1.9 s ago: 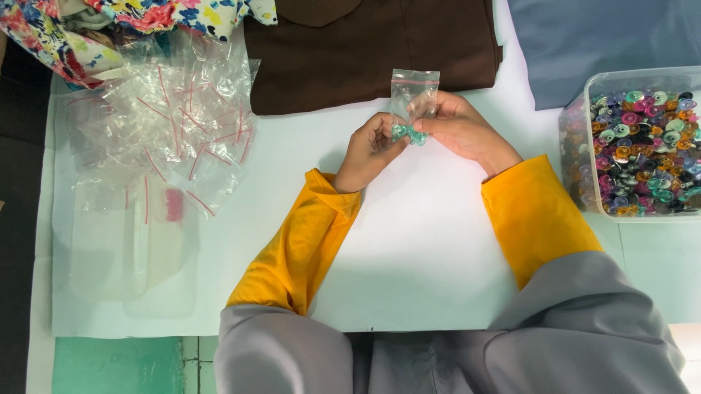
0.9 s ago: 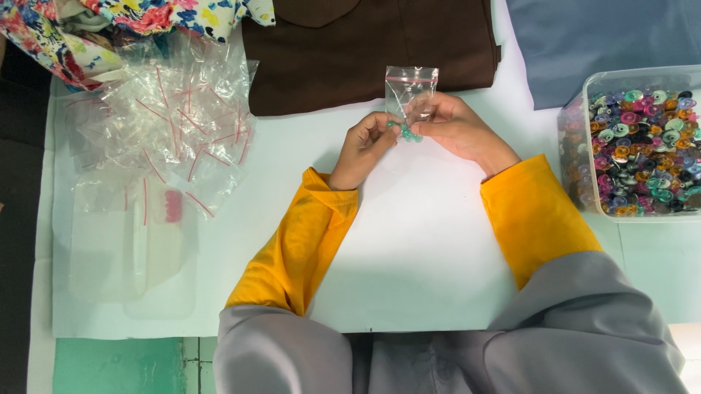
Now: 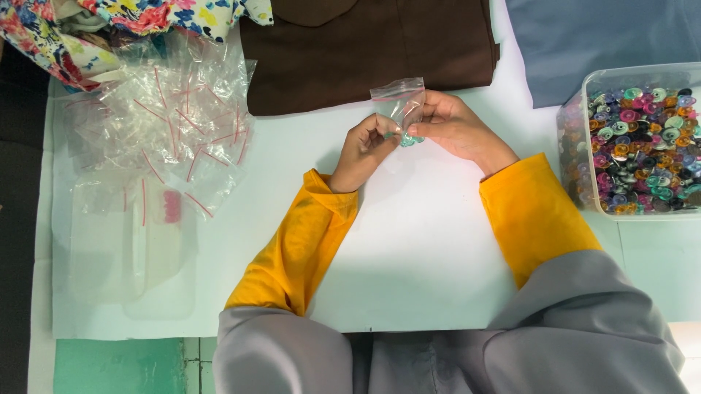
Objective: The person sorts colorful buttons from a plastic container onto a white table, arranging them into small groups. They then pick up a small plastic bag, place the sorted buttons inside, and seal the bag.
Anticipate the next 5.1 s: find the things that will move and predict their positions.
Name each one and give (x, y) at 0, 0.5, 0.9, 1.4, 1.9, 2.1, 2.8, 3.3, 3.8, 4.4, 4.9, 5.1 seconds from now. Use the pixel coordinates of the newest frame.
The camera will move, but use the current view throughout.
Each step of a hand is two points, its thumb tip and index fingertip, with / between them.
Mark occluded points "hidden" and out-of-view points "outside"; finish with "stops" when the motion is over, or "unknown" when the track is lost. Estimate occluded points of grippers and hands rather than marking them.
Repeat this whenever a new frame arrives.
small clear zip bag of teal buttons: (401, 112) (398, 113) (404, 108) (392, 118) (390, 107) (391, 104) (397, 92) (403, 100) (419, 109) (423, 105) (411, 99) (408, 100)
left hand: (400, 135)/(396, 133) (399, 132)/(397, 118) (400, 133)/(388, 117) (395, 136)/(391, 128) (398, 135)/(390, 120) (396, 131)/(390, 116) (386, 119)/(392, 110) (389, 124)/(389, 111) (402, 131)/(397, 120) (410, 139)/(405, 125) (403, 131)/(397, 115) (408, 140)/(403, 118)
right hand: (408, 133)/(403, 111) (407, 138)/(399, 110) (408, 138)/(399, 107) (410, 137)/(404, 107) (409, 131)/(404, 105) (412, 126)/(408, 101) (419, 115)/(412, 95) (417, 123)/(405, 104) (408, 129)/(403, 121) (407, 126)/(407, 113) (407, 121)/(408, 107) (408, 123)/(406, 105)

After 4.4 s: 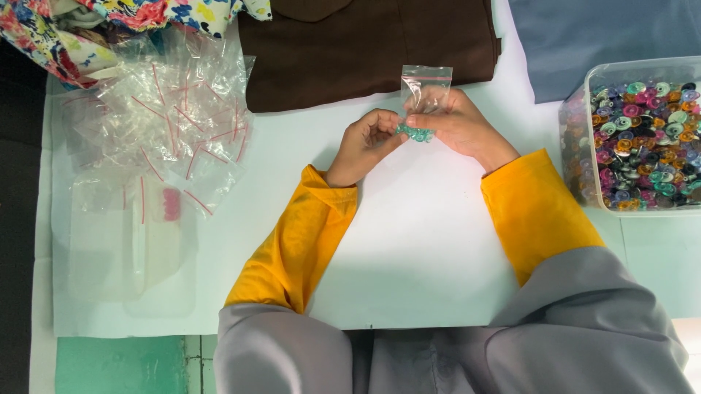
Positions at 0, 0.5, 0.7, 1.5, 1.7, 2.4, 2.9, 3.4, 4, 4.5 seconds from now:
small clear zip bag of teal buttons: (423, 103) (411, 97) (408, 98) (401, 94) (399, 95) (399, 103) (406, 85) stops
left hand: (409, 137)/(404, 123) (402, 129)/(396, 113) (407, 138)/(402, 116) (403, 132)/(402, 116) (404, 129)/(404, 114) (395, 135)/(395, 122) (395, 125)/(395, 107) (401, 126)/(394, 122) (402, 128)/(392, 114) (408, 125)/(399, 107)

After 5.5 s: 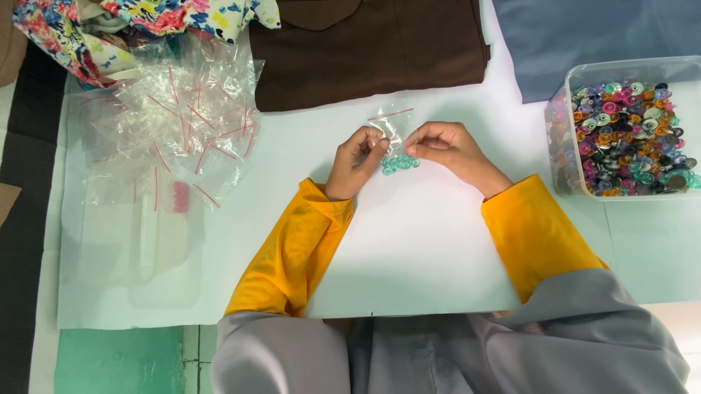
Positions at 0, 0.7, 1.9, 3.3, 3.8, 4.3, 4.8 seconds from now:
small clear zip bag of teal buttons: (394, 140) (403, 156) (402, 164) (404, 164) (401, 158) (398, 157) (294, 185)
left hand: (386, 142)/(381, 148) (387, 150)/(385, 156) (393, 158)/(389, 152) (390, 151)/(387, 160) (388, 146)/(386, 151) (390, 157)/(385, 155) (278, 199)/(276, 194)
right hand: (408, 153)/(404, 147) (417, 146)/(415, 144) (410, 154)/(415, 154) (415, 150)/(425, 152) (412, 153)/(408, 139) (403, 165)/(397, 158) (297, 179)/(287, 176)

